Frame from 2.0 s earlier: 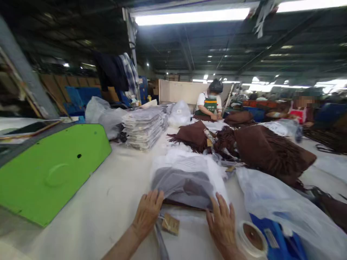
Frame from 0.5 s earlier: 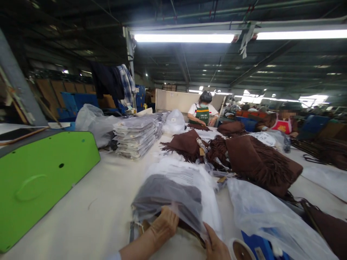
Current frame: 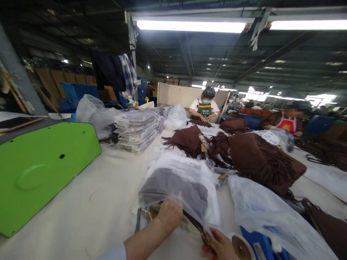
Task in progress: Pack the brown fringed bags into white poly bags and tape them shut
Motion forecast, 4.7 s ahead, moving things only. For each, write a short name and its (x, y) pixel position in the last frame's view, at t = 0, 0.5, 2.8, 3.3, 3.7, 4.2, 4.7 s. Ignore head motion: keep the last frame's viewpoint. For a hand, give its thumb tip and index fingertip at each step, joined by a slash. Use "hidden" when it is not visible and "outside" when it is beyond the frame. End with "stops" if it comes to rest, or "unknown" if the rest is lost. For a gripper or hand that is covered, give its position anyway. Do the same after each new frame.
brown fringed bag: (175, 195) (176, 196) (175, 179) (180, 170) (174, 168) (175, 170) (172, 168)
white poly bag: (176, 188) (178, 189) (176, 192) (178, 183) (171, 185) (172, 179) (167, 179)
left hand: (174, 209)/(179, 198) (176, 206)/(183, 195) (181, 193)/(187, 190) (185, 180)/(189, 174) (145, 188)/(149, 181) (145, 187)/(151, 188) (143, 189)/(148, 188)
right hand: (205, 231)/(201, 232) (204, 242)/(206, 238) (209, 216)/(208, 210) unknown

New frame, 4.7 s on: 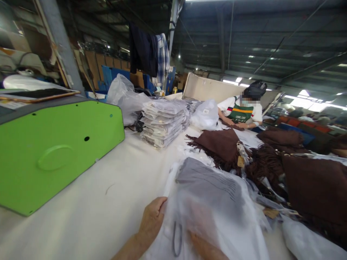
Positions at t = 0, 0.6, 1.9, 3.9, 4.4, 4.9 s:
brown fringed bag: (209, 189) (207, 187) (208, 189) (249, 229) stops
white poly bag: (206, 211) (204, 208) (206, 213) outside stops
large translucent plastic sack: (314, 243) (314, 243) (314, 243) outside outside outside
left hand: (164, 203)/(170, 201) (164, 203)/(168, 202) (168, 210)/(171, 207) outside outside outside
right hand: (192, 217)/(187, 203) (194, 204)/(187, 200) (196, 199)/(191, 197) outside unknown

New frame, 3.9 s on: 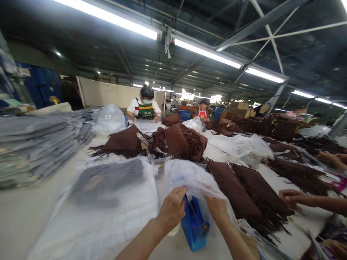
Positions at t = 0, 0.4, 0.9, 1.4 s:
left hand: (182, 201)/(190, 189) (190, 193)/(193, 188) (188, 202)/(191, 200) (192, 202)/(180, 203)
right hand: (199, 188)/(201, 187) (199, 192)/(195, 192) (198, 188)/(193, 193) (200, 192)/(203, 201)

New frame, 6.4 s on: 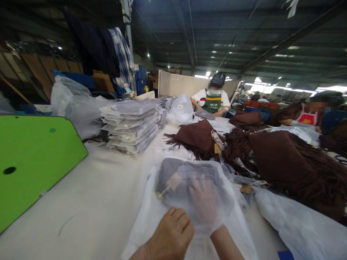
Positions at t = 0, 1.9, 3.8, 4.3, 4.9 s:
brown fringed bag: (192, 188) outside outside outside outside
white poly bag: (191, 208) outside outside outside outside

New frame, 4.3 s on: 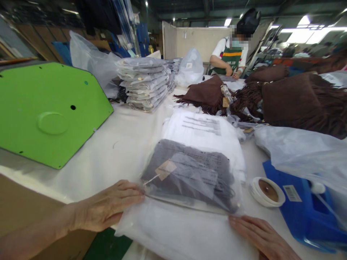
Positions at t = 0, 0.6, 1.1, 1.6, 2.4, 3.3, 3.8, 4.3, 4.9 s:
brown fringed bag: (189, 176) (191, 171) (192, 173) (191, 170) (189, 167) (187, 170) (188, 170) (179, 167) (184, 168)
white poly bag: (185, 196) (191, 180) (191, 179) (188, 176) (187, 172) (186, 176) (186, 176) (176, 172) (181, 173)
left hand: (126, 215)/(146, 202) (138, 179)/(143, 177) (149, 168)/(153, 161) (185, 190)/(194, 182) (192, 186)/(205, 180) (189, 185)/(201, 179) (189, 185)/(200, 178) (192, 186)/(201, 179) (192, 186)/(202, 180)

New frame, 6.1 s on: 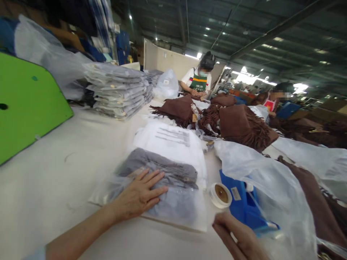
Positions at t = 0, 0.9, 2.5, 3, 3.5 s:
right hand: (208, 219)/(209, 227) (175, 209)/(179, 193) (272, 210)/(262, 213) (269, 243)/(260, 242) (142, 196)/(146, 205)

